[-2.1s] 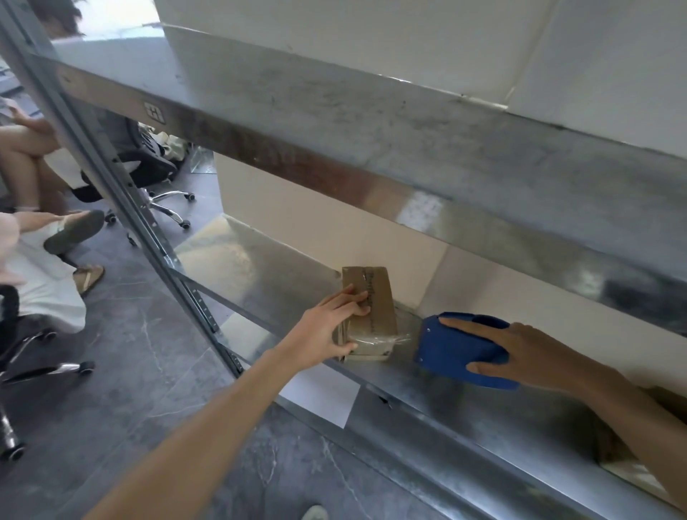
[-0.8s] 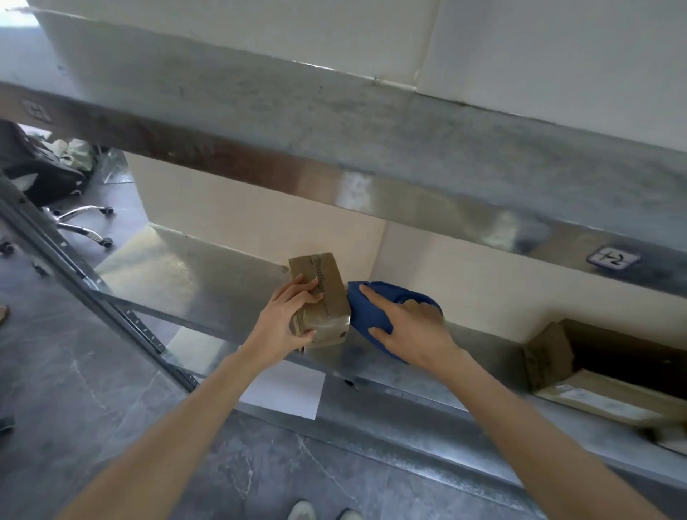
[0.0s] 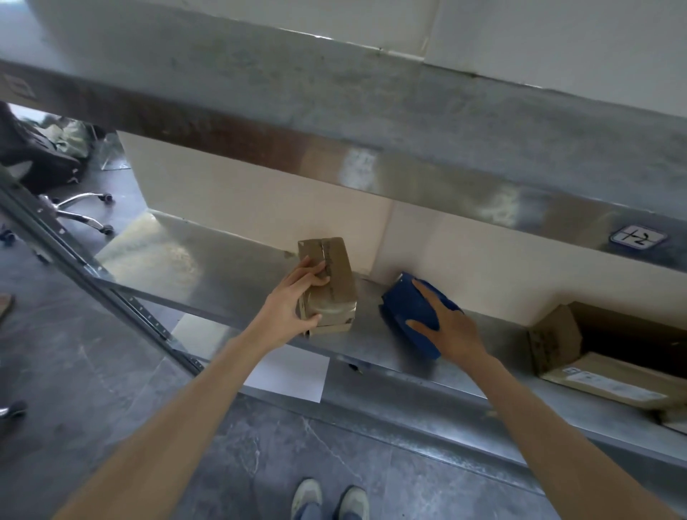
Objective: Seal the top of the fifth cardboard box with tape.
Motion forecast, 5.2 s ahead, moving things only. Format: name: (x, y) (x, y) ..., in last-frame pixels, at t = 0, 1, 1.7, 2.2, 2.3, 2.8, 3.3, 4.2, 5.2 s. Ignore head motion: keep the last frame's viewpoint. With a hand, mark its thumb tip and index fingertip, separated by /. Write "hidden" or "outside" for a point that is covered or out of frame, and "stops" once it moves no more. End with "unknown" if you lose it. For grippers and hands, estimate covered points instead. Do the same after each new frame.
left hand: (322, 315)/(325, 282) (329, 311)/(318, 266) (314, 288)/(319, 265) (316, 288)/(316, 267) (322, 292)/(317, 265) (326, 295)/(318, 265) (329, 312)/(321, 276) (320, 314)/(318, 277) (322, 292)/(318, 279)
right hand: (410, 317)/(418, 277) (341, 310)/(340, 274) (338, 290)/(337, 277) (339, 305)/(337, 274) (345, 313)/(337, 272) (345, 291)/(338, 271) (344, 314)/(340, 275) (342, 314)/(338, 273) (337, 291)/(336, 277)

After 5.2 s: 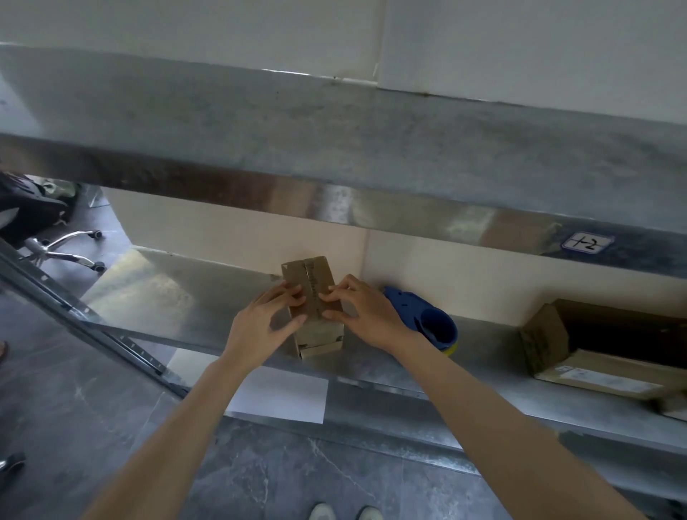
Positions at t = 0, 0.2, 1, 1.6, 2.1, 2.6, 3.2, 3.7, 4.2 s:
small brown cardboard box: (312, 307) (314, 307) (311, 307) (302, 307) (295, 308) (291, 307) (297, 311) (284, 308) (284, 326)
left hand: (307, 314)/(303, 301) (302, 311)/(303, 302) (305, 317)/(302, 304) (301, 322)/(276, 284) (280, 327)/(265, 300) (274, 325)/(261, 278) (267, 343)/(255, 311) (262, 330)/(254, 286) (266, 351)/(261, 311)
right hand: (322, 311)/(321, 297) (322, 310)/(320, 297) (320, 322)/(320, 296) (340, 314)/(314, 292) (322, 333)/(314, 276) (312, 323)/(324, 276) (315, 344)/(338, 316) (304, 326)/(333, 297) (302, 337)/(317, 309)

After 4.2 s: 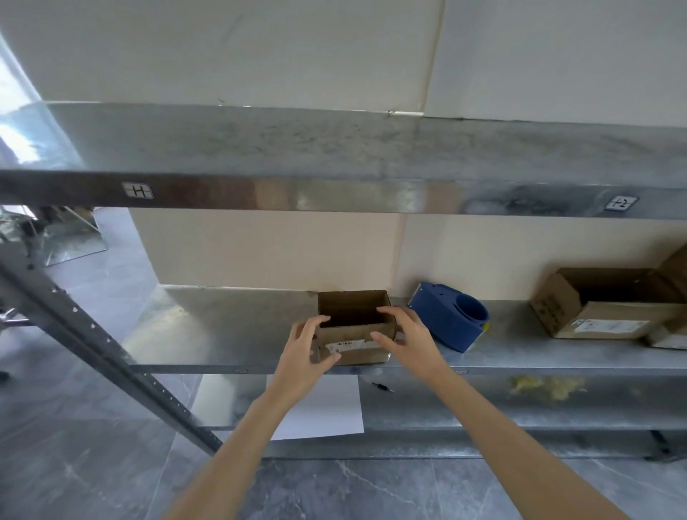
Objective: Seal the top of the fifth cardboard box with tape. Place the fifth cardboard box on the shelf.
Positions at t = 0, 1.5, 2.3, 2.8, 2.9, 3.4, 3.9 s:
small brown cardboard box: (353, 327) (555, 296) (548, 305) (530, 302) (528, 303) (507, 306) (509, 303)
blue tape dispenser: (450, 316) (450, 316) (446, 311) (439, 312) (438, 312) (407, 311) (415, 308)
left hand: (340, 353)/(330, 317) (522, 322)/(517, 285) (472, 342)/(470, 329) (467, 347)/(458, 338) (465, 348)/(456, 337) (427, 351)/(425, 338) (437, 335)/(430, 317)
right hand: (373, 332)/(377, 307) (584, 304)/(593, 302) (575, 315)/(583, 313) (557, 316)/(563, 312) (556, 317)/(561, 313) (536, 318)/(539, 314) (531, 312)/(537, 290)

